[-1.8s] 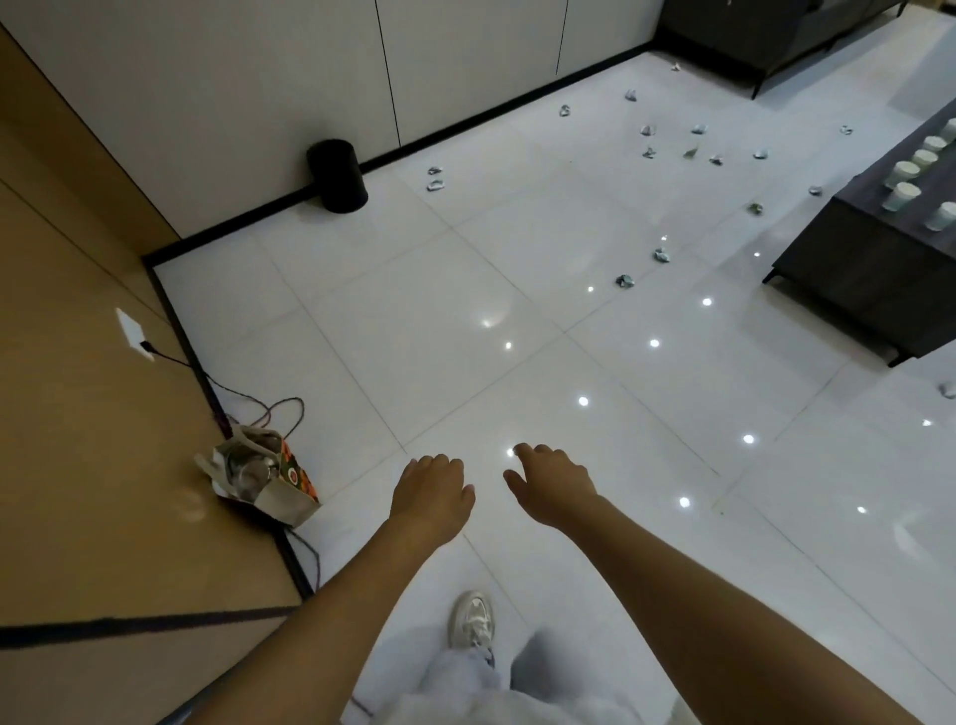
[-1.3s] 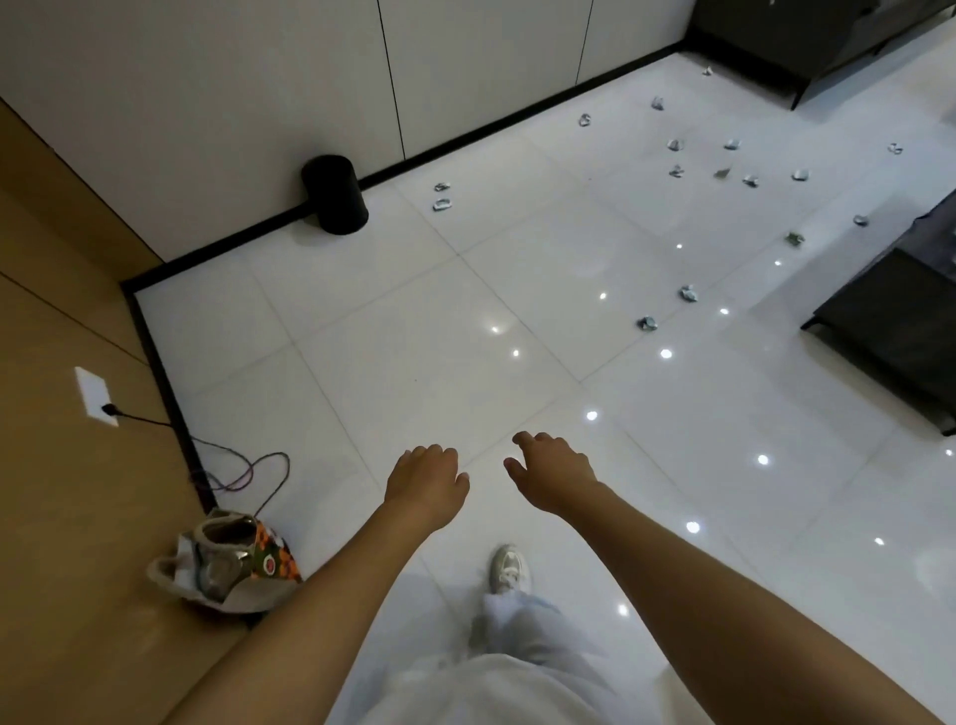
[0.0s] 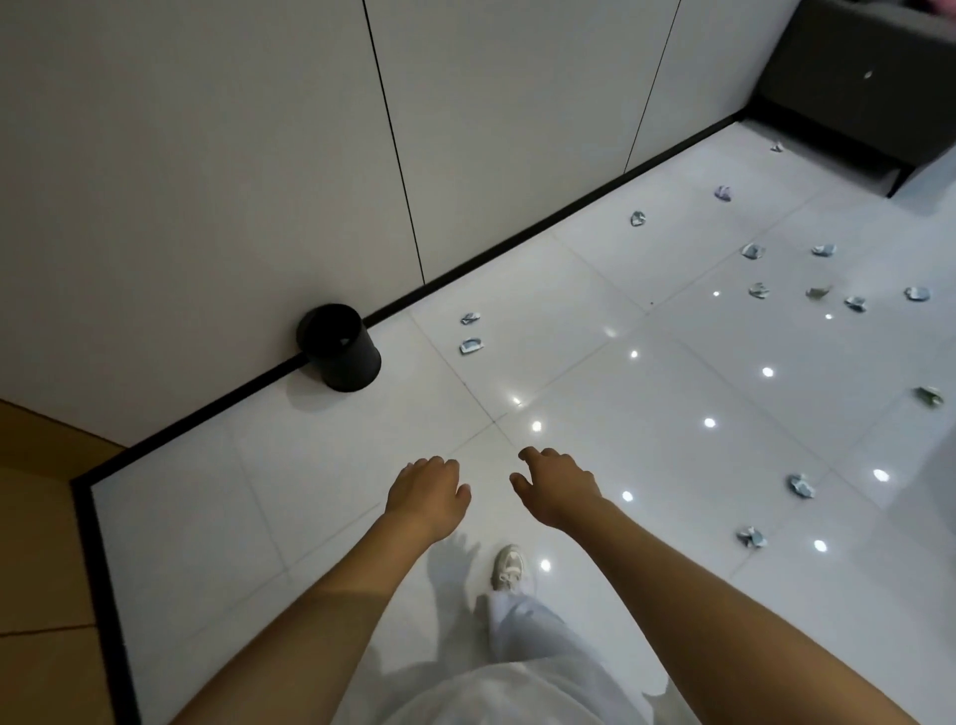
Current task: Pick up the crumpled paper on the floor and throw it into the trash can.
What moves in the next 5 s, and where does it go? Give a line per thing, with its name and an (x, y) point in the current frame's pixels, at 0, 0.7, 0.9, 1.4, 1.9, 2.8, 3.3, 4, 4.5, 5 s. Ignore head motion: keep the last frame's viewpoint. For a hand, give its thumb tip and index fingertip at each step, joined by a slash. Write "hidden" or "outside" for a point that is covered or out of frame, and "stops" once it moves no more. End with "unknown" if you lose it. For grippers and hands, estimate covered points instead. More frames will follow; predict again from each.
flattened blue and white paper cup: (472, 345) (472, 345) (472, 345) (472, 345) (472, 345) (472, 345) (467, 349) (460, 343) (448, 344) (437, 330)
crumpled blue and white paper cup: (471, 318) (471, 318) (471, 318) (471, 318) (471, 318) (471, 318) (471, 318) (471, 318) (466, 319) (450, 313)
left hand: (466, 475)/(453, 469) (443, 254)/(435, 260) (442, 222)/(433, 231) (460, 198)/(453, 207) (455, 243)/(451, 248) (454, 343)/(452, 343) (463, 348)/(458, 336) (456, 345)/(453, 332) (451, 347)/(443, 335) (445, 327)/(430, 325)
right hand: (513, 469)/(522, 451) (486, 248)/(494, 249) (476, 215)/(484, 217) (500, 193)/(501, 192) (485, 239)/(486, 236) (473, 348)/(467, 335) (470, 354)/(466, 342) (470, 338)/(465, 323) (472, 323)/(463, 315) (456, 315)/(446, 311)

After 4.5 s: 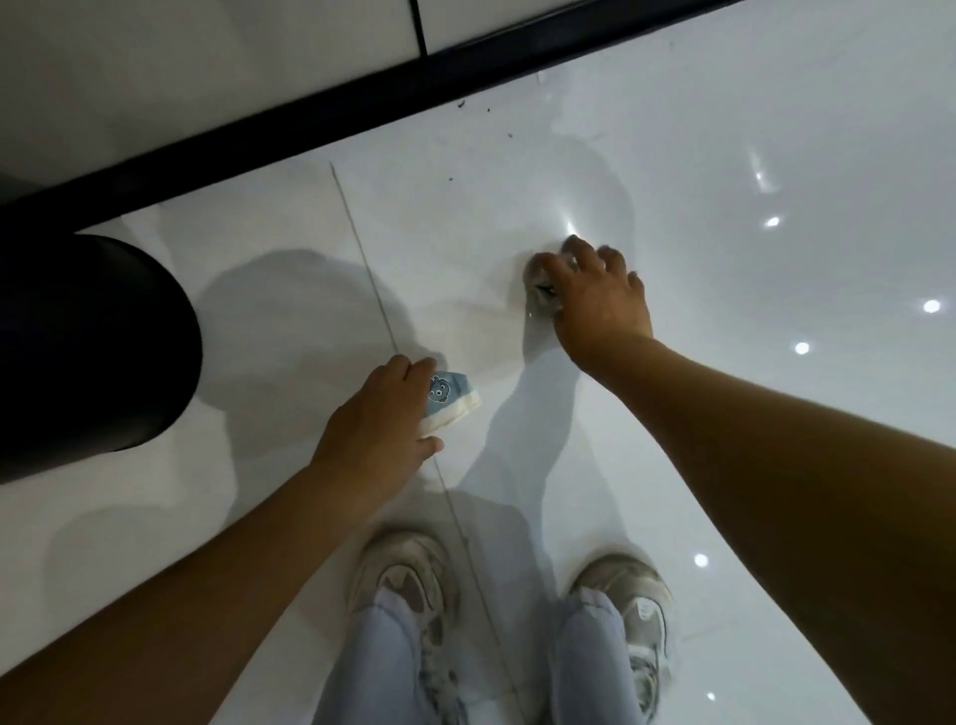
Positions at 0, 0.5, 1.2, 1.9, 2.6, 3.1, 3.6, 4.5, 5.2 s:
flattened blue and white paper cup: (447, 399) (363, 501) hidden hidden hidden hidden hidden hidden hidden
crumpled blue and white paper cup: (550, 281) (472, 401) hidden hidden hidden hidden hidden hidden hidden
left hand: (449, 430)/(436, 355) (406, 548)/(329, 456) unknown
right hand: (569, 309)/(545, 256) (505, 428)/(455, 364) unknown

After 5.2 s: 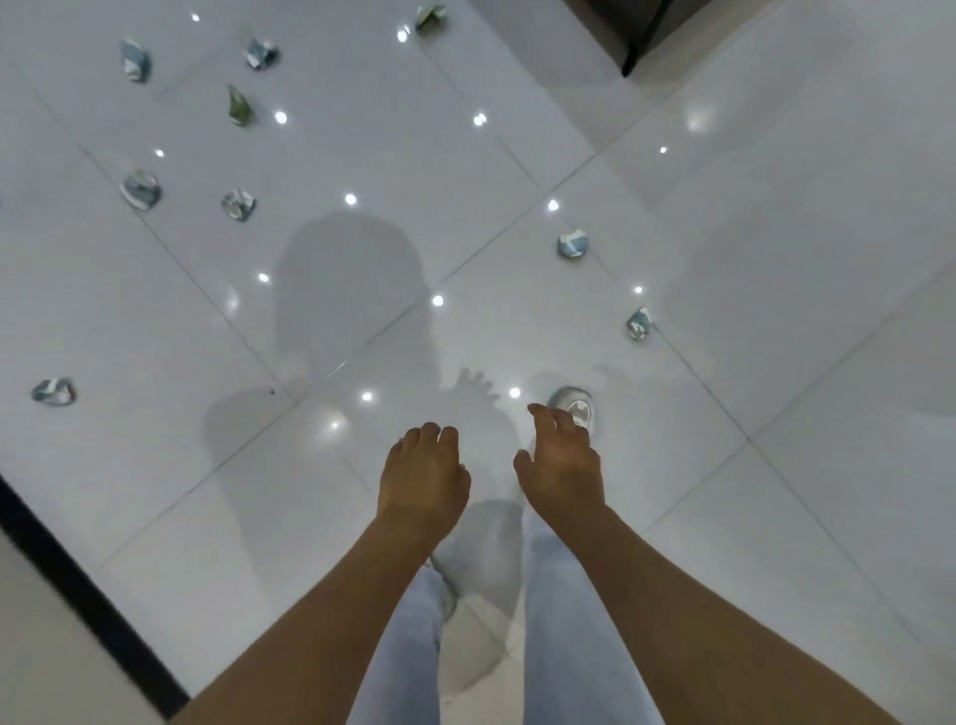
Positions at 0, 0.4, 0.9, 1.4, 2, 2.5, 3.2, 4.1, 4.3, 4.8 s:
crumpled blue and white paper cup: (639, 324) (639, 324) (639, 324) (646, 321) (597, 288) (568, 236) (517, 269) (508, 118) (489, 29) (380, 473)
crumpled blue and white paper cup: (572, 244) (572, 244) (572, 244) (572, 244) (572, 244) (572, 244) (568, 245) (544, 101) outside (392, 378)
left hand: (461, 452)/(455, 427) (578, 354)/(570, 340) (588, 304)/(585, 296) (574, 322)/(576, 311) (587, 294)/(599, 264) (566, 244)/(569, 220) (519, 274)/(509, 255) (511, 118)/(491, 97) (490, 8)/outside (415, 513)/(287, 511)
right hand: (526, 443)/(535, 399) (648, 335)/(647, 299) (652, 320)/(660, 298) (636, 331)/(650, 319) (579, 298)/(601, 275) (553, 240)/(561, 223) (561, 249)/(573, 228) (533, 104)/(530, 64) outside (436, 444)/(277, 373)

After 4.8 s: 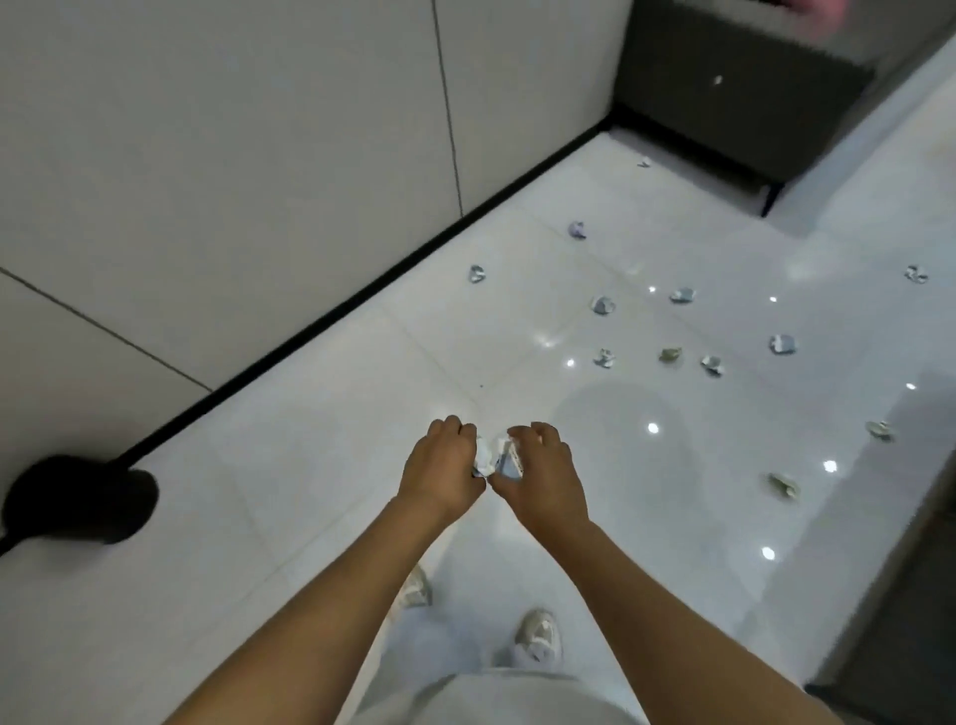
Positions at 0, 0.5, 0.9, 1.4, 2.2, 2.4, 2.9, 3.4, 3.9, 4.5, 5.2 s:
crumpled blue and white paper cup: (482, 456) (85, 532) outside outside outside outside outside hidden hidden hidden hidden
crumpled blue and white paper cup: (509, 459) (124, 509) outside outside outside outside hidden hidden hidden hidden hidden
left hand: (475, 465)/(474, 432) (92, 536)/(70, 510) outside outside outside outside outside outside (76, 343)/(91, 335) (259, 214)/(272, 211) (395, 134)/(400, 137)
right hand: (493, 470)/(510, 428) (97, 538)/(111, 486) outside outside outside outside outside outside (105, 342)/(136, 324) (281, 228)/(311, 226) (423, 151)/(444, 152)

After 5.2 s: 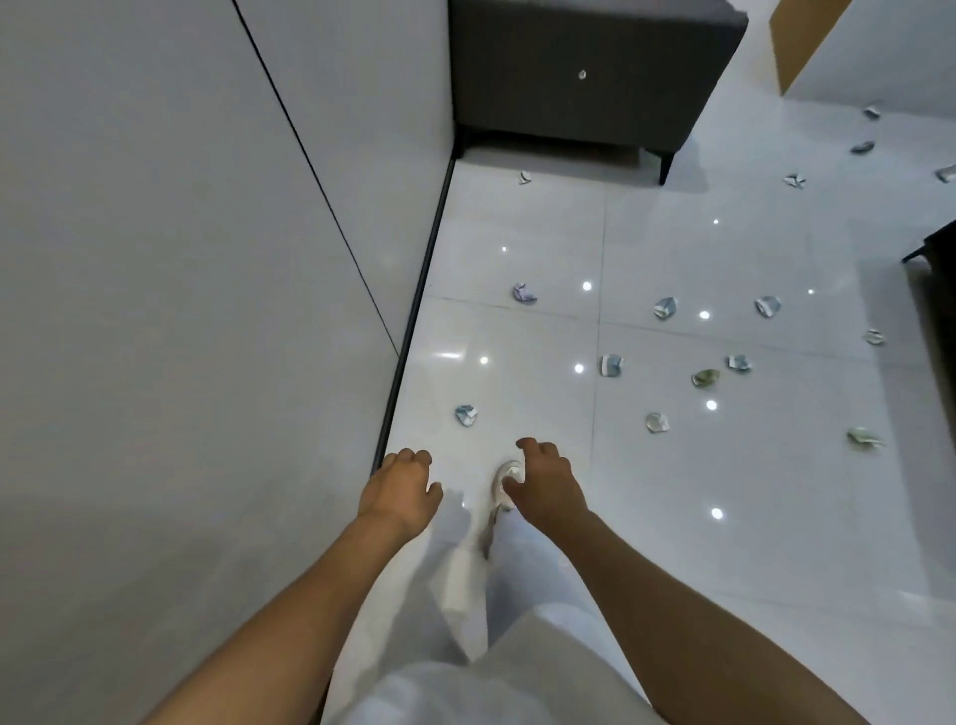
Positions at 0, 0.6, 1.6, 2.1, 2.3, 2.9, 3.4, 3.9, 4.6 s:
crumpled blue and white paper cup: (466, 414) (466, 414) (466, 414) (477, 393) (487, 380) (528, 368) (648, 380) (649, 391) (626, 398)
left hand: (435, 473)/(426, 455) (428, 372)/(425, 367) (449, 414)/(449, 405) (474, 403)/(480, 374) (484, 391)/(492, 361) (523, 378)/(533, 357) (646, 388)/(655, 370) (647, 396)/(655, 383) (627, 403)/(632, 391)
right hand: (510, 476)/(521, 441) (478, 366)/(490, 350) (466, 422)/(471, 407) (465, 399)/(476, 390) (475, 384)/(485, 377) (567, 387)/(581, 381) (668, 410)/(679, 406) (669, 416)/(680, 414) (653, 427)/(656, 414)

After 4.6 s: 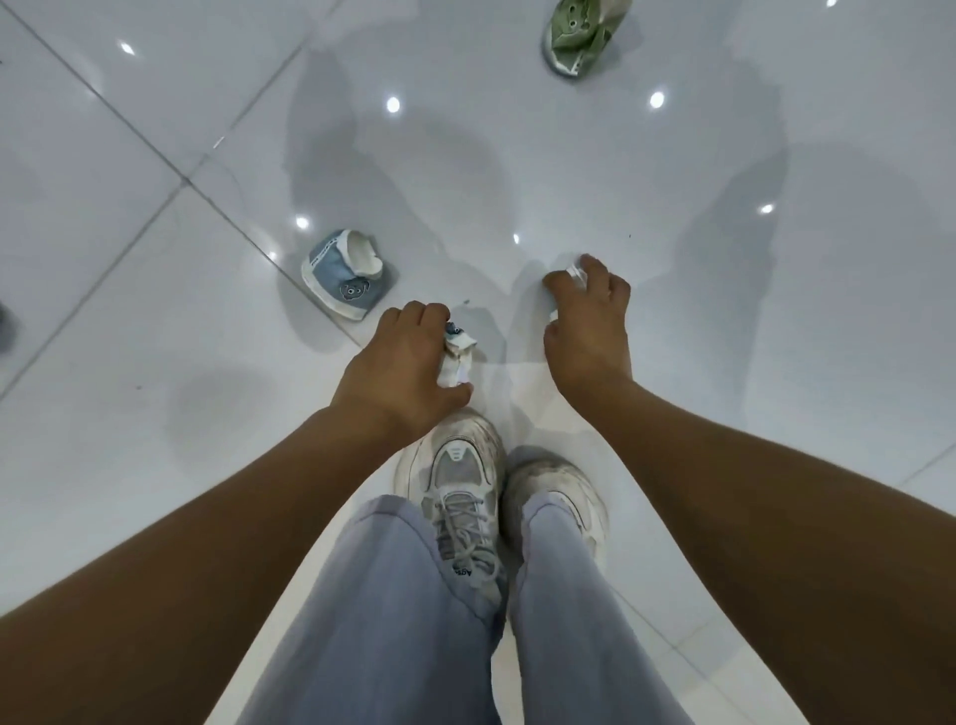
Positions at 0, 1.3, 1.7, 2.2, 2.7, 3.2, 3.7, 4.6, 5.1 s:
crumpled blue and white paper cup: (456, 353) hidden hidden hidden hidden hidden outside outside hidden
crumpled white and blue paper cup: (569, 287) hidden hidden hidden hidden hidden outside hidden hidden

